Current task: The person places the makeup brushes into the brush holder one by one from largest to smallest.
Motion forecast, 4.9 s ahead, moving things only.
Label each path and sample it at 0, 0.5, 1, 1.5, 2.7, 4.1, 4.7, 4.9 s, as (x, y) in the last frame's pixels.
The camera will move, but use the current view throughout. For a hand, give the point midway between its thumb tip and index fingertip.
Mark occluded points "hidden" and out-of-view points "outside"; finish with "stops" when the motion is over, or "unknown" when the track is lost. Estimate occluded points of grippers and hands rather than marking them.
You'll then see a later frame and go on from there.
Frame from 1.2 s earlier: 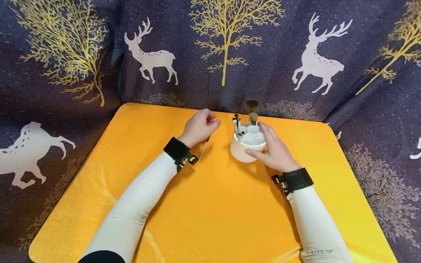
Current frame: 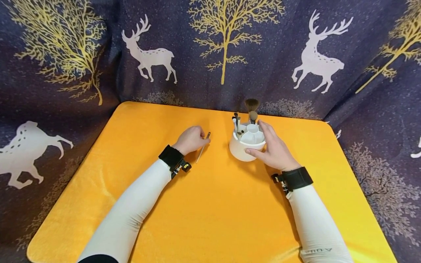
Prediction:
thin small makeup brush: (203, 147) (203, 147) (202, 147) (201, 147) (205, 138) (224, 119) (230, 114) (232, 113)
left hand: (205, 140) (203, 144) (201, 146) (200, 146) (207, 137) (224, 118) (229, 113) (231, 112)

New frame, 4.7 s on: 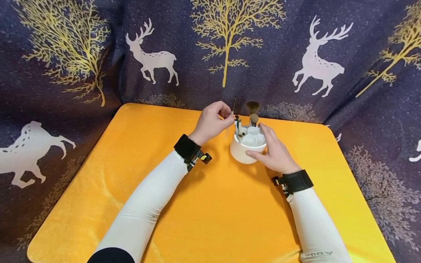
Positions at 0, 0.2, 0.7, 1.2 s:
thin small makeup brush: (232, 117) (233, 116) (239, 117) (243, 119)
left hand: (230, 115) (232, 114) (239, 114) (243, 116)

